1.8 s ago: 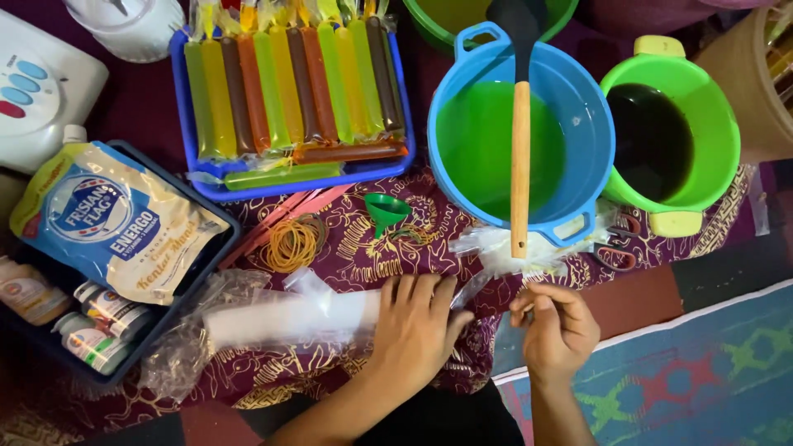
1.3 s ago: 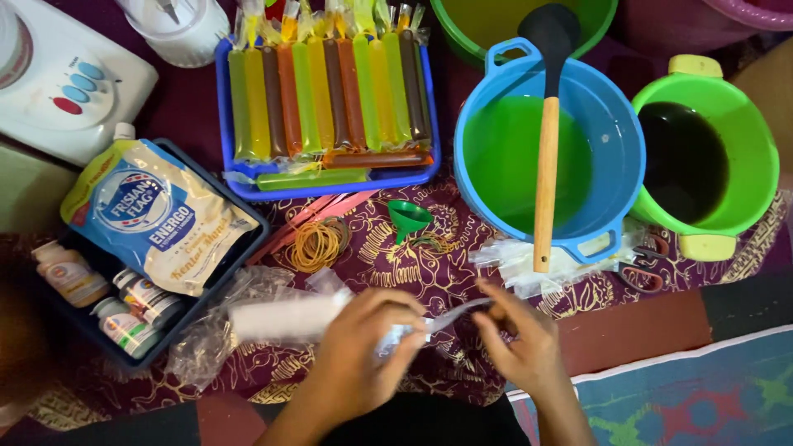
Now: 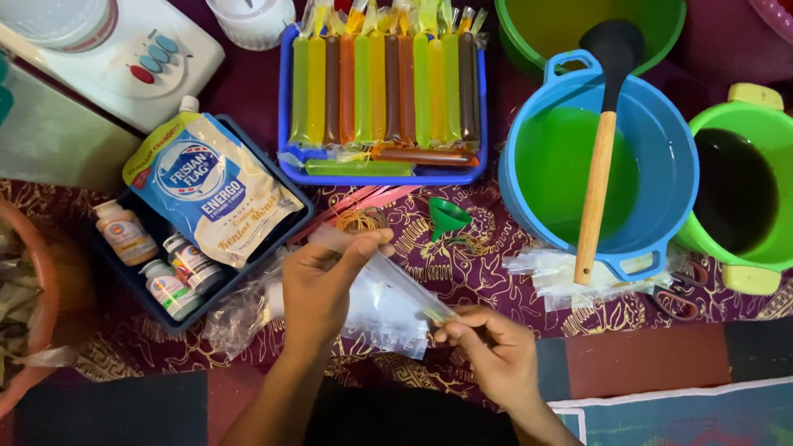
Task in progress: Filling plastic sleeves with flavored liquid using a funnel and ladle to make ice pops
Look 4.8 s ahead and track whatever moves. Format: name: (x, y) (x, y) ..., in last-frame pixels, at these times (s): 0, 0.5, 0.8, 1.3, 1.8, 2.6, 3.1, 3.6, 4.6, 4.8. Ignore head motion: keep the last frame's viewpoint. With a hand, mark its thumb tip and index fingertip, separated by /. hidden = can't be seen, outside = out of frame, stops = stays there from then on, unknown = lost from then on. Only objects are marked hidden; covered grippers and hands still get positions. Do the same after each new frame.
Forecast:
small green funnel: (447, 217) (447, 217) (447, 217) (447, 217) (447, 217) (447, 217) (447, 217) (445, 215) (474, 305) (478, 320)
clear plastic ice pop sleeve: (387, 273) (384, 270) (375, 273) (336, 263) (341, 280) (352, 280) (353, 277) (355, 301) (418, 306) hidden
left hand: (372, 247)/(376, 240) (371, 249)/(364, 255) (337, 255)/(361, 241) (324, 258)/(338, 251) (315, 260)/(334, 256) (293, 242)/(300, 248) (303, 249)/(305, 249) (398, 292)/(392, 282) (430, 307)/(419, 303) (448, 331)/(433, 312)
right hand: (451, 331)/(444, 325) (452, 330)/(459, 310) (460, 328)/(459, 315) (442, 331)/(445, 282) (414, 327)/(415, 295) (434, 321)/(430, 315) (430, 322)/(431, 314) (446, 235)/(471, 187) (473, 336)/(479, 319) (462, 340)/(480, 329)

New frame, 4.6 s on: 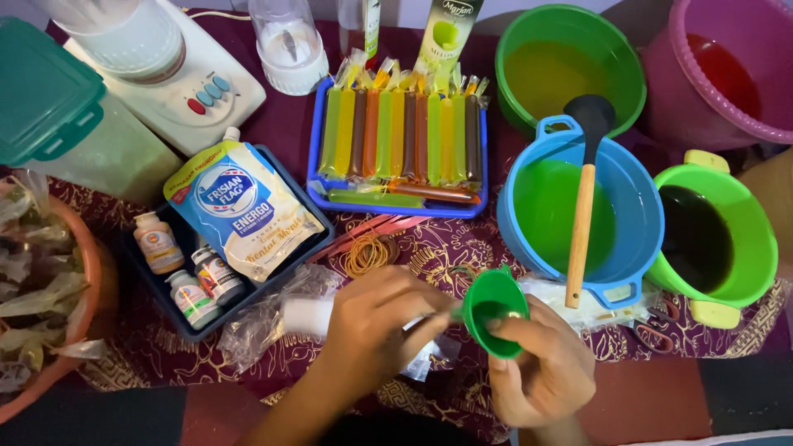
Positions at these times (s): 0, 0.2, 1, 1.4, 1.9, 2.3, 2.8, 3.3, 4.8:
small green funnel: (494, 312) (496, 326) (495, 352) (441, 362) (303, 144) (524, 80) (511, 85) (505, 79) (499, 86)
black ladle with wooden handle: (586, 192) (586, 192) (586, 192) (586, 192) (597, 194) (635, 180) (660, 157) (646, 136) (737, 131)
clear plastic ice pop sleeve: (444, 315) hidden hidden hidden hidden (492, 186) (472, 166) (456, 164) (452, 160)
left hand: (454, 316)/(445, 311) (468, 339)/(458, 319) (481, 359)/(480, 338) (447, 373)/(419, 353) (353, 160)/(239, 127) (506, 132)/(501, 48) (495, 129)/(488, 56) (492, 121)/(488, 49) (480, 127)/(477, 60)
right hand: (489, 344)/(495, 328) (478, 350)/(496, 337) (475, 384)/(495, 360) (602, 293)/(622, 269) (599, 268)/(581, 230) (618, 241)/(641, 214) (664, 192)/(679, 175) (649, 166)/(653, 151) outside

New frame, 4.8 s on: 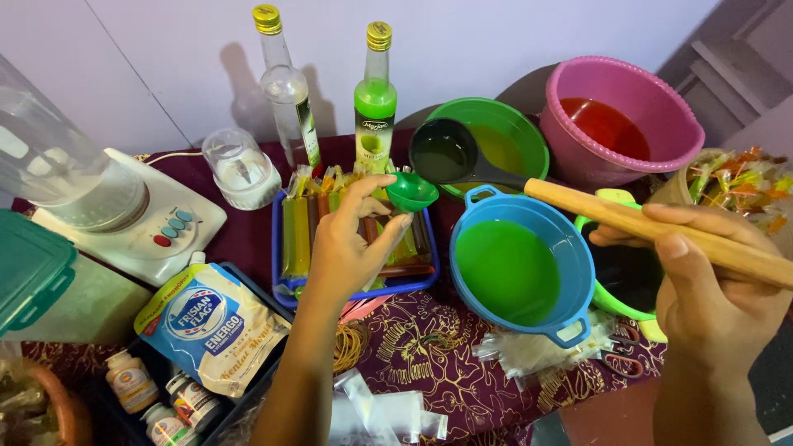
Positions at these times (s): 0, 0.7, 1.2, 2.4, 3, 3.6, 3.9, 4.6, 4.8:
small green funnel: (410, 192) (400, 190) (391, 191) (389, 191) (393, 179) stops
black ladle with wooden handle: (576, 202) (535, 236) (510, 248) (503, 269) (547, 191) (524, 197) (518, 196) (550, 189) (560, 192)
clear plastic ice pop sleeve: (387, 254) (385, 250) (379, 252) (380, 247) (386, 235) (383, 248) (380, 247) (385, 237) (385, 238)
left hand: (404, 224)/(388, 179) (399, 214)/(372, 171) (389, 210)/(363, 173) stops
right hand: (670, 238)/(664, 215) (608, 306)/(610, 271) (576, 325)/(576, 306) (552, 351)/(547, 343) (575, 236)/(587, 212) (538, 221)/(533, 207) (530, 219)/(526, 205) (596, 215)/(604, 195) (627, 219)/(632, 198)

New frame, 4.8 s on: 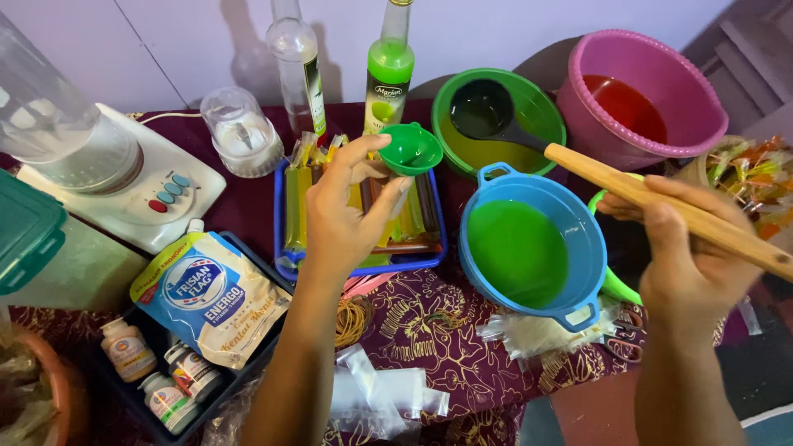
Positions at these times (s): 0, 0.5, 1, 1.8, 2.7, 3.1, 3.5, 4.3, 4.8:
small green funnel: (409, 149) (407, 150) (405, 155) (400, 159) (397, 159) (397, 159) (397, 160) (397, 160) (397, 146)
black ladle with wooden handle: (589, 170) (592, 185) (570, 208) (552, 223) (533, 238) (533, 242) (532, 243) (535, 241) (582, 202)
clear plastic ice pop sleeve: (396, 213) (394, 215) (392, 222) (389, 225) (387, 225) stops
right hand: (656, 202)/(663, 179) (711, 252)/(735, 227) (648, 291)/(667, 263) (616, 308)/(627, 280) (588, 345)/(586, 325) (590, 344)/(586, 328) (591, 344)/(584, 326) (587, 338)/(591, 327) (590, 273)/(596, 275)

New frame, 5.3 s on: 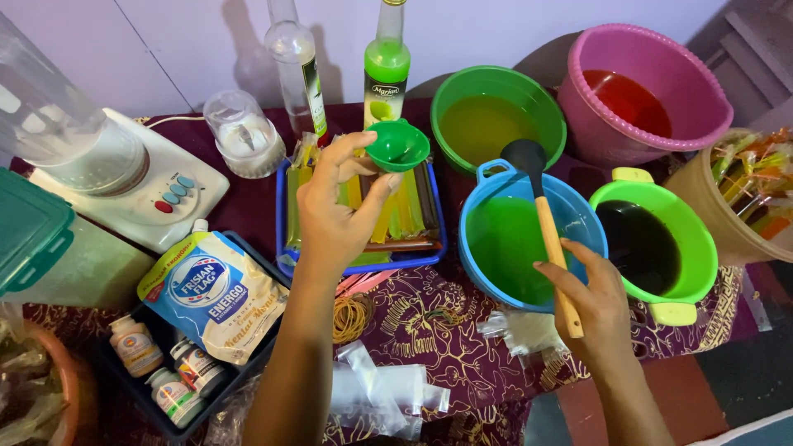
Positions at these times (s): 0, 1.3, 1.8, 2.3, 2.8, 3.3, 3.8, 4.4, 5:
small green funnel: (396, 146) (394, 147) (431, 197) (436, 212) (480, 237) (416, 287) stops
clear plastic ice pop sleeve: (383, 219) (379, 225) (403, 272) (391, 288) (373, 272) (371, 261) (374, 248) stops
left hand: (394, 174)/(372, 132) (397, 187)/(362, 138) (419, 244)/(399, 181) (419, 267)/(398, 182) (400, 246)/(390, 178) (391, 238)/(391, 217) (381, 231)/(382, 217) (381, 233)/(374, 200) (388, 234)/(384, 226)
right hand: (559, 273)/(537, 266) (579, 299)/(557, 260) (525, 293)/(563, 220) (457, 261)/(468, 240) (512, 269)/(520, 255) (433, 305)/(433, 292) (434, 280)/(432, 260) (403, 230)/(400, 222) (406, 225)/(403, 216)

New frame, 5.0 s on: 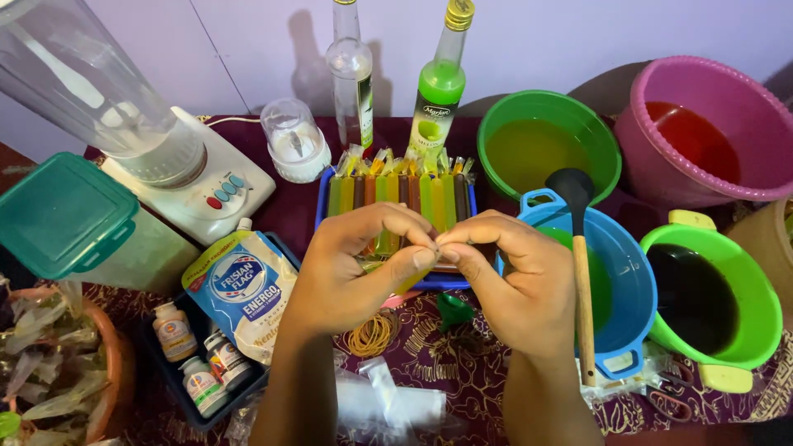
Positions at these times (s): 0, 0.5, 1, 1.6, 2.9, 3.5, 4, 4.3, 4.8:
clear plastic ice pop sleeve: (415, 275) (424, 279) (433, 269) (428, 263) (420, 262) (434, 255) (449, 275) (447, 273) (462, 262)
left hand: (428, 262)/(425, 255) (437, 264)/(431, 252) (434, 251)/(429, 244) (437, 242)/(430, 243) (431, 244)/(420, 236) (439, 245)/(421, 213) (460, 251)/(464, 229) (461, 243)/(471, 262) (462, 246)/(454, 273)
right hand: (446, 254)/(445, 245) (451, 258)/(451, 247) (448, 250)/(447, 235) (448, 254)/(448, 238) (447, 243)/(441, 219) (449, 237)/(448, 234) (463, 234)/(466, 235) (461, 239)/(465, 243) (465, 233)/(467, 237)

